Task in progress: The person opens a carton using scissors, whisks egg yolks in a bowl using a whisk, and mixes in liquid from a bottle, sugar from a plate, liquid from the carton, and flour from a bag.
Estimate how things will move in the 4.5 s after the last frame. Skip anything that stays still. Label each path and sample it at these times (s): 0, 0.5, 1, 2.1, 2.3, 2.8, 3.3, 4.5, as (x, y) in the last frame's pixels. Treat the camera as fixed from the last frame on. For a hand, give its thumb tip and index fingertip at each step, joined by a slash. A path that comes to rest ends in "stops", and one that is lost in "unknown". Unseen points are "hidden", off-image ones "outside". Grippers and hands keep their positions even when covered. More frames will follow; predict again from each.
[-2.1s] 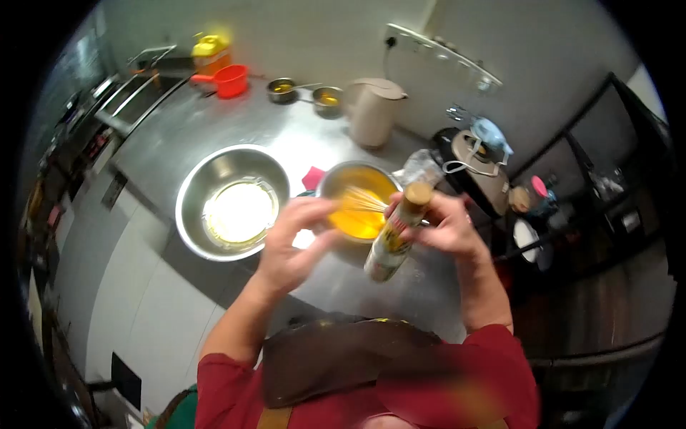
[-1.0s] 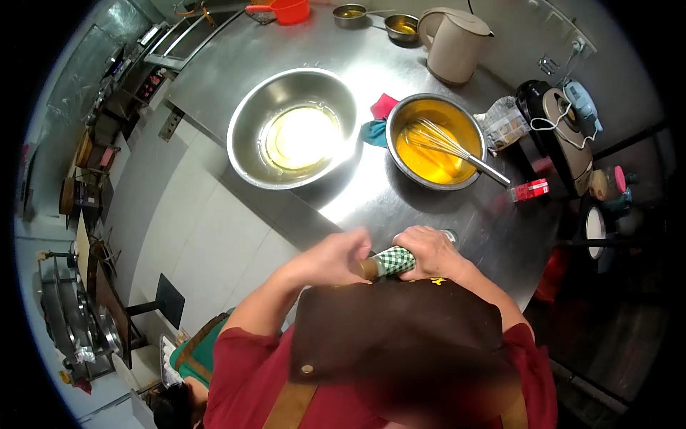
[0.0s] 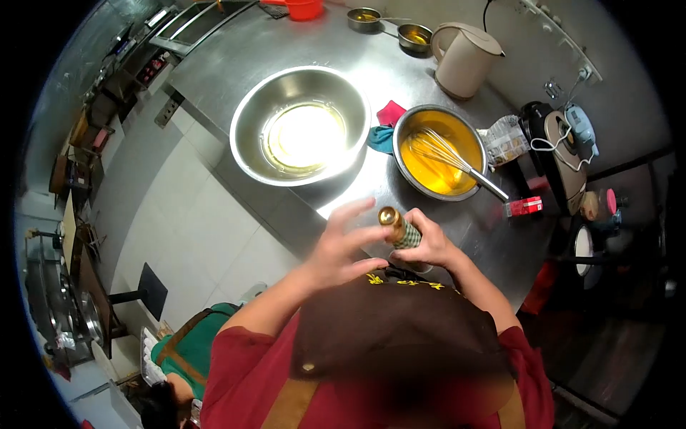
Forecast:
glass vinegar bottle with green checkered label: (404, 235) (387, 166) (416, 93) (391, 94) (381, 97) (371, 89) (376, 83) (375, 79)
left hand: (382, 263)/(385, 231) (380, 139)/(374, 117) (288, 122)/(287, 114) (267, 182)/(274, 177) (281, 112)/(290, 107) (281, 85)/(287, 71) (289, 80)/(293, 70) (287, 75)/(291, 65)
right hand: (394, 255)/(403, 226) (393, 197)/(388, 163) (423, 110)/(422, 108) (412, 115)/(416, 92) (400, 119)/(405, 95) (398, 108)/(403, 77) (405, 102)/(407, 67) (403, 99)/(403, 64)

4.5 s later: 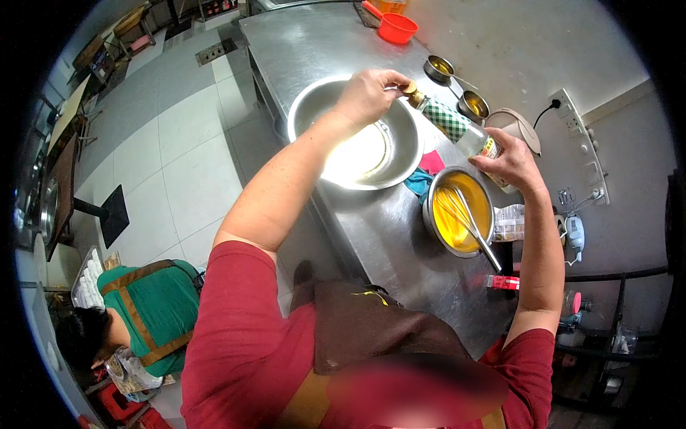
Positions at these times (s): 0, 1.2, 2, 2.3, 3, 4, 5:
glass vinegar bottle with green checkered label: (465, 135) (535, 178) (543, 315) (546, 348) (551, 326) (584, 290) (581, 289)
left hand: (405, 92)/(409, 84) (563, 100)/(563, 76) (598, 257)/(590, 269) (595, 314)/(593, 321) (535, 338)/(558, 305) (472, 285)/(482, 260) (449, 281)/(460, 270)
right hand: (475, 161)/(483, 133) (545, 199)/(510, 179) (529, 330)/(528, 303) (528, 367)/(527, 335) (543, 328)/(565, 321) (585, 283)/(584, 292) (589, 328)/(593, 325)

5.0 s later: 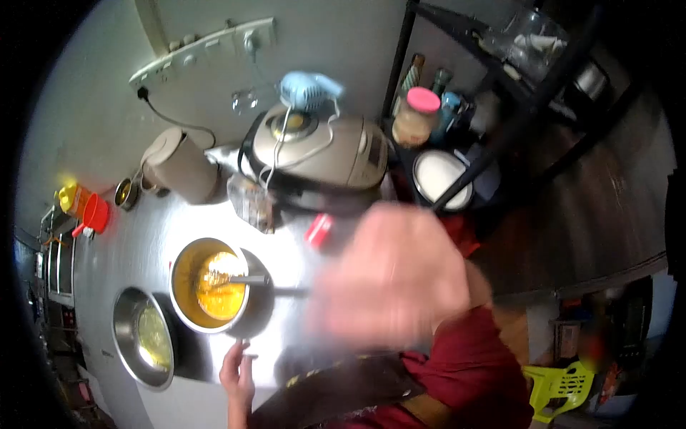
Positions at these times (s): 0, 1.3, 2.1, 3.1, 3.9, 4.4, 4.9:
round metal plate of sugar: (443, 179) (443, 179) (443, 182) (350, 324) (182, 336) (173, 314) (165, 308)
left hand: (246, 358)/(239, 342) (251, 411)/(256, 403) (250, 397)/(245, 385) (272, 370)/(277, 356) (165, 354)/(176, 340) (156, 327)/(164, 319) (147, 321)/(155, 313)
right hand: (346, 264)/(336, 253) (376, 357)/(372, 362) (460, 202)/(462, 196) (402, 326)/(411, 324) (250, 274)/(252, 274) (239, 289)/(240, 278) (239, 293)/(237, 281)

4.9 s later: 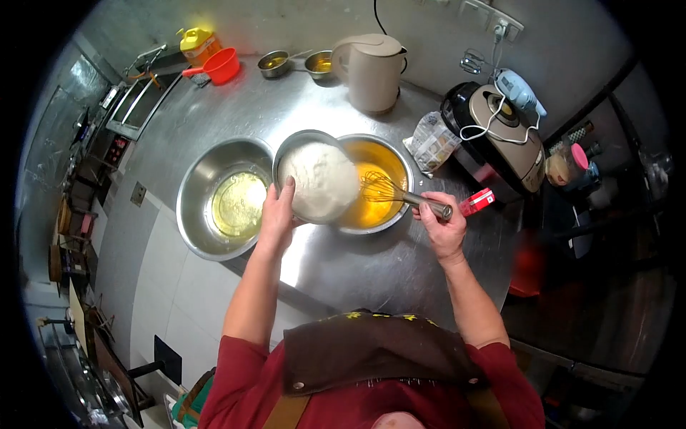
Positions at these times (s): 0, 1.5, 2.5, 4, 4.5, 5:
round metal plate of sugar: (315, 177) (313, 171) (311, 174) (325, 160) (303, 109) (307, 117)
metal whisk: (404, 196) (402, 199) (402, 201) (390, 194) (398, 186) (372, 181)
left hand: (291, 177)/(295, 176) (286, 168)/(288, 166) (282, 173)/(286, 167) (281, 173)/(306, 169) (273, 117)/(293, 116) (294, 120)/(296, 131)
right hand: (423, 207)/(427, 195) (417, 214)/(419, 201) (418, 214)/(419, 203) (410, 196)/(409, 191) (411, 184)/(414, 179) (368, 184)/(367, 179)

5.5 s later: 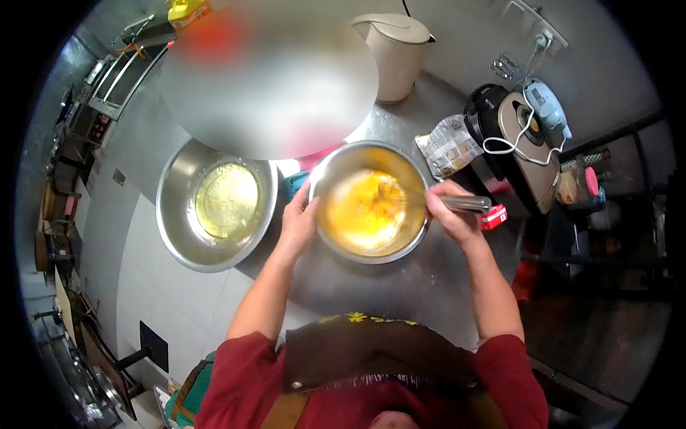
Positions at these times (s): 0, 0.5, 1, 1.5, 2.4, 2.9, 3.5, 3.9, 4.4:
metal whisk: (429, 202) (419, 247) (458, 234) (420, 238) (416, 256) (439, 256) (468, 238) (455, 235) (443, 228)
steel bowl of egg yolks: (370, 202) (387, 222) (392, 227) (394, 226) (397, 227) (398, 227) (401, 228) stops
left hand: (316, 201)/(309, 179) (332, 242)/(322, 218) (339, 249)/(328, 225) (345, 249)/(333, 224) (349, 252)/(337, 227) (351, 253)/(337, 227) (355, 255)/(339, 229) stops
right hand: (425, 204)/(425, 200) (419, 251)/(419, 247) (453, 234)/(453, 238) (421, 241)/(421, 236) (417, 257)/(416, 254) (445, 248)/(445, 250) (461, 235)/(460, 236) (455, 237)/(456, 232) (443, 229)/(443, 226)

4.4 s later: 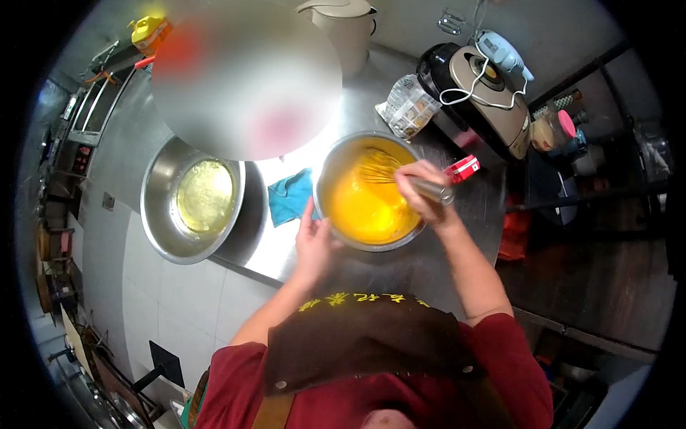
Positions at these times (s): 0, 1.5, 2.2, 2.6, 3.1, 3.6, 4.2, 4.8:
metal whisk: (405, 178) (396, 211) stops
small red carton: (462, 169) (461, 180) (425, 177) (430, 172) (425, 173) (424, 178) (425, 180) (428, 168)
left hand: (330, 220)/(312, 200) (305, 213)/(292, 195) (292, 226)/(287, 212) (293, 225)/(289, 212) (292, 226)/(289, 213) (293, 227)/(289, 214) (294, 224)/(291, 212) (436, 185)/(434, 137)
right hand: (404, 179)/(403, 176) (450, 187)/(469, 173) (436, 193)/(435, 165) (441, 186)/(443, 164) (434, 182)/(439, 165) (435, 183)/(438, 170) (433, 185)/(437, 169) (436, 175)/(437, 152)

